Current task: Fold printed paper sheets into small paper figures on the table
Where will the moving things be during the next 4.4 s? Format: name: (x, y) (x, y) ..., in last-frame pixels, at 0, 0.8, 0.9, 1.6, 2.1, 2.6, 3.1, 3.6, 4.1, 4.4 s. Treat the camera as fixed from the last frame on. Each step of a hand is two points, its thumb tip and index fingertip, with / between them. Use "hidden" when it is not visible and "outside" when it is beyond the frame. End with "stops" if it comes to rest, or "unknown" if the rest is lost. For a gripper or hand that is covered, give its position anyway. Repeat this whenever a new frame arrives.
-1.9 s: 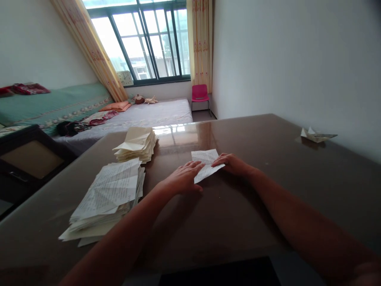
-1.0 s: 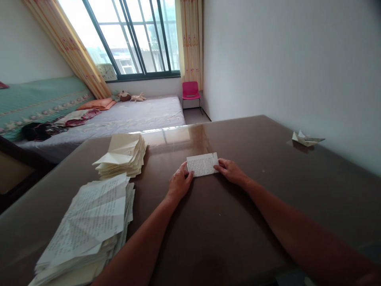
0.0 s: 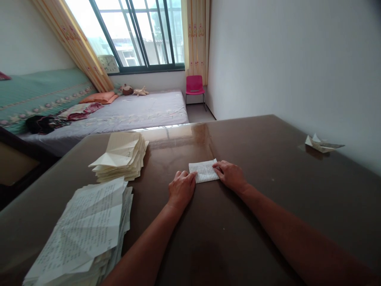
left hand: (196, 178)/(197, 175) (201, 186)/(209, 178) (201, 186)/(210, 178) (198, 187)/(203, 178) (196, 184)/(199, 180) (198, 182)/(200, 180) (195, 182)/(196, 176) stops
right hand: (215, 169)/(214, 168) (216, 168)/(215, 166) (218, 166)/(214, 163) (218, 189)/(214, 173) (217, 175)/(212, 173) (210, 185)/(206, 181) (210, 171)/(213, 178) (207, 169)/(211, 171) stops

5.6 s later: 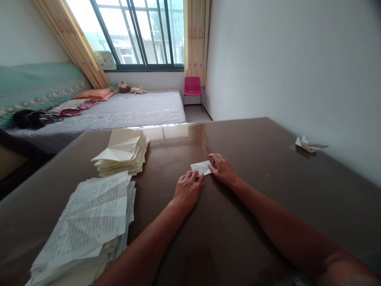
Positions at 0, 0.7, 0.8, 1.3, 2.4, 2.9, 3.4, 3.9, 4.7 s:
left hand: (203, 184)/(204, 176) (199, 185)/(198, 180) (198, 185)/(197, 181) (197, 182)/(195, 182) (200, 184)/(204, 180) (205, 186)/(208, 180) (205, 185)/(208, 181) (204, 185)/(207, 182) (208, 186)/(208, 176)
right hand: (210, 164)/(209, 157) (206, 191)/(205, 173) (207, 190)/(207, 173) (204, 172)/(201, 160) (217, 178)/(214, 177) (216, 169)/(211, 173) (212, 168)/(212, 170) (207, 167)/(211, 168) (207, 167)/(211, 167)

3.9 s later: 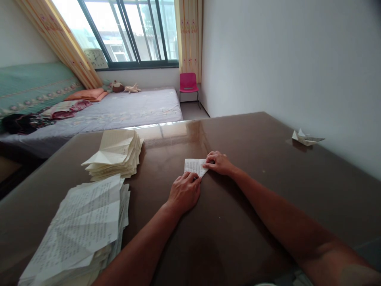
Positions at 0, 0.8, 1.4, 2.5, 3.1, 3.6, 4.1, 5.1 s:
left hand: (200, 185)/(203, 181) (204, 185)/(204, 175) (205, 187)/(205, 175) (197, 186)/(200, 186) (195, 175)/(195, 175) (196, 173)/(196, 174) (196, 173)/(196, 173) (205, 194)/(204, 180)
right hand: (204, 166)/(207, 166) (203, 166)/(207, 166) (209, 164)/(211, 161) (208, 175)/(204, 176) (208, 182)/(205, 182) (208, 186)/(201, 184) (206, 185)/(201, 184) (210, 183)/(204, 184)

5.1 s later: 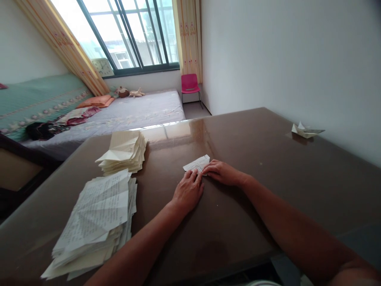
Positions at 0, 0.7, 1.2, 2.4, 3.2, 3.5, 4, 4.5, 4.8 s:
left hand: (204, 185)/(203, 173) (207, 188)/(207, 175) (202, 188)/(206, 178) (201, 184)/(206, 174) (199, 175)/(197, 177) (199, 174)/(196, 176) (198, 174)/(195, 175) (198, 174)/(196, 174) (202, 179)/(204, 177)
right hand: (208, 175)/(202, 176) (208, 164)/(202, 160) (204, 165)/(203, 166) (203, 166)/(204, 166) (208, 174)/(205, 173) (207, 176)/(205, 174) (209, 178)/(204, 177) stops

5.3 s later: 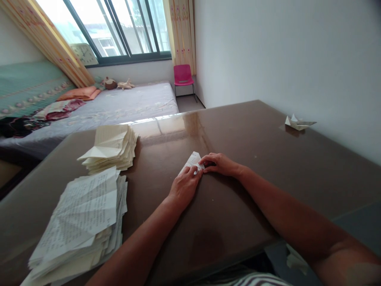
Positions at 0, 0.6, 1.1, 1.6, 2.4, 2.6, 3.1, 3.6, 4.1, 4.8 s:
white printed paper sheet: (193, 164) (193, 164) (193, 165) (192, 165) (193, 165) (195, 164) (195, 163) (193, 174) (196, 176) (198, 176)
left hand: (199, 178)/(204, 171) (199, 179)/(205, 172) (198, 179)/(204, 171) (199, 180)/(204, 170) (202, 182)/(203, 170) (201, 179)/(202, 172) (196, 174)/(199, 170) (184, 172)/(188, 167) (186, 178)/(193, 171) (191, 186)/(195, 183)
right hand: (205, 171)/(201, 165) (204, 169)/(201, 168) (204, 167)/(197, 162) (208, 172)/(199, 165) (205, 162)/(200, 159) (204, 159)/(202, 156) (207, 168)/(199, 163) (204, 175)/(196, 168) (198, 168)/(198, 170) (207, 186)/(202, 178)

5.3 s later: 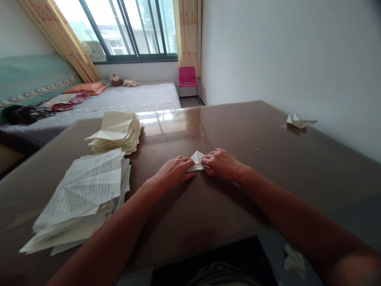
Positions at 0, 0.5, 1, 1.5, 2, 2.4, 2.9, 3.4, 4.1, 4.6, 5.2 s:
white printed paper sheet: (198, 162) (199, 161) (199, 161) (199, 162) (199, 162) (203, 162) (202, 161) (203, 161) (206, 163) (203, 164) (203, 166)
left hand: (195, 172)/(195, 167) (193, 167)/(194, 168) (192, 165)/(191, 167) (191, 159)/(185, 165) (190, 160)/(184, 163) (196, 168)/(201, 162) (196, 171)/(202, 163) (194, 170)/(201, 163) (206, 158)/(206, 155) stops
right hand: (206, 168)/(206, 167) (208, 167)/(205, 163) (210, 160)/(208, 163) (209, 158)/(209, 159) (209, 158)/(211, 158) (210, 158)/(211, 157) (214, 168)/(208, 162) (220, 165)/(214, 160) (211, 160)/(214, 159) stops

